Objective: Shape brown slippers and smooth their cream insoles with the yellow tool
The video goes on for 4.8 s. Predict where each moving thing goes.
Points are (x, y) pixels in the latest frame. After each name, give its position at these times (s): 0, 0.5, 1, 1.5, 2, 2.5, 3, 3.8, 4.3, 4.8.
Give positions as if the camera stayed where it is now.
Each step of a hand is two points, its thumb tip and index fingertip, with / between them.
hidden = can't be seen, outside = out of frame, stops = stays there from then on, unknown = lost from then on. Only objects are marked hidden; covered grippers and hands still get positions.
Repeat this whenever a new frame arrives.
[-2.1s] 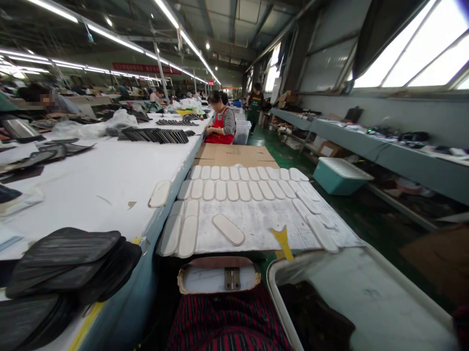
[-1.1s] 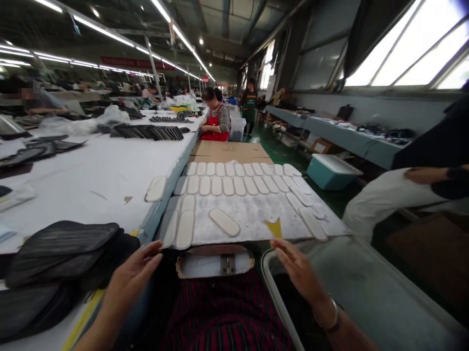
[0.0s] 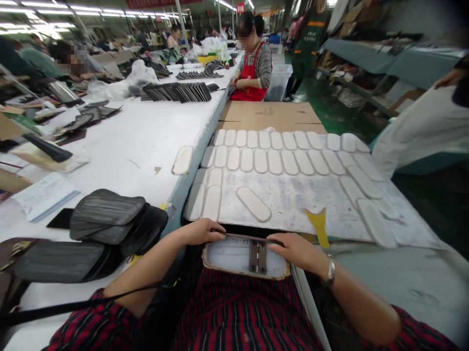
left hand: (222, 238)/(226, 235) (212, 241)/(216, 237) (216, 236)/(216, 240) (208, 248)/(212, 249) (207, 241)/(202, 253) (214, 232)/(219, 231) (211, 251)/(208, 245) unknown
right hand: (270, 245)/(266, 242) (266, 245)/(263, 234) (262, 238)/(265, 245) (283, 259)/(282, 253) (284, 252)/(291, 267) (274, 239)/(278, 244) (282, 255)/(288, 268) (289, 258)/(294, 274) (287, 252)/(290, 269) (286, 261)/(292, 278)

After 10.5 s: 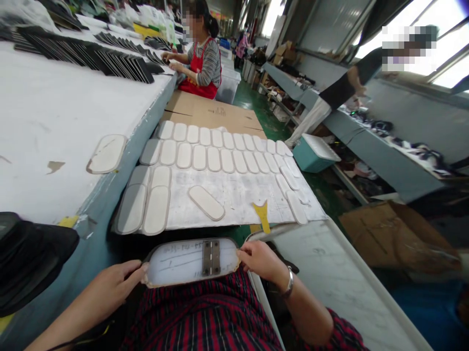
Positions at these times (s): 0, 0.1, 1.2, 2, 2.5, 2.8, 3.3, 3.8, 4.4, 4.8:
brown slipper on a hinged white form: (192, 262) (191, 262) (197, 260) (195, 259) (196, 259) (195, 257) (195, 265) (195, 265) (195, 265) (201, 271)
cream oval insole: (206, 203) (206, 203) (206, 203) (206, 203) (206, 203) (206, 203) (206, 203) (204, 201) (206, 253) (198, 265)
right hand: (239, 251)/(243, 262) (241, 253)/(244, 264) (231, 240)/(230, 248) (220, 240)/(224, 249) (225, 267)/(222, 253) (217, 281)/(223, 282) (224, 229)/(223, 223) (206, 217)/(213, 198) (243, 270)/(224, 238) (228, 277)/(212, 249)

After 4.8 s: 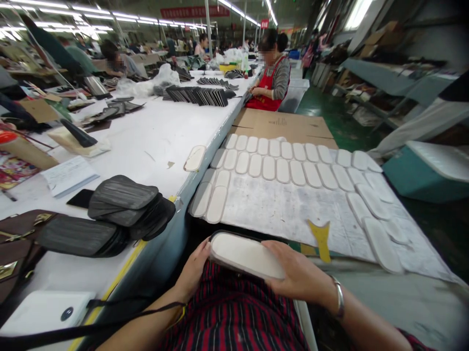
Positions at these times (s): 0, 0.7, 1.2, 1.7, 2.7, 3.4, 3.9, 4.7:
brown slipper on a hinged white form: (245, 267) (245, 262) (245, 262) (243, 259) (242, 259) (235, 255) stops
left hand: (209, 243)/(216, 236) (217, 248)/(216, 237) (216, 250)/(212, 234) (242, 287)/(249, 265) (246, 290)/(248, 263) (250, 295)/(267, 260) (246, 277)/(270, 259) (248, 288)/(272, 263)
right hand: (274, 279)/(261, 247) (269, 279)/(258, 246) (269, 280)/(256, 245) (267, 279)/(255, 246) (266, 276)/(254, 244) (288, 251)/(277, 226) (315, 249)/(304, 245) (293, 262)/(292, 271)

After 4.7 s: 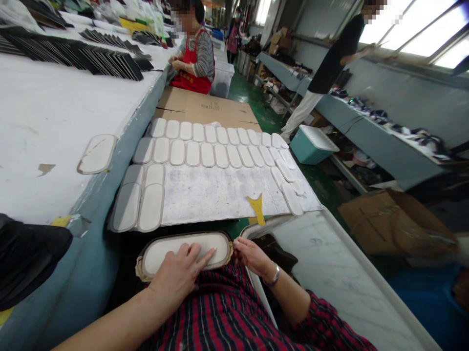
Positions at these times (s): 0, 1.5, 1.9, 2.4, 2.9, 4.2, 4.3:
left hand: (197, 286)/(216, 251) (145, 259)/(137, 260) (167, 246)/(175, 224) (196, 247)/(212, 238) (166, 247)/(177, 237) (178, 287)/(187, 258) (190, 294)/(198, 266)
right hand: (234, 241)/(236, 249) (223, 247)/(231, 252) (227, 220)/(219, 226) (206, 231)/(205, 241) (188, 239)/(179, 242) (227, 224)/(221, 226) (238, 240)/(238, 247)

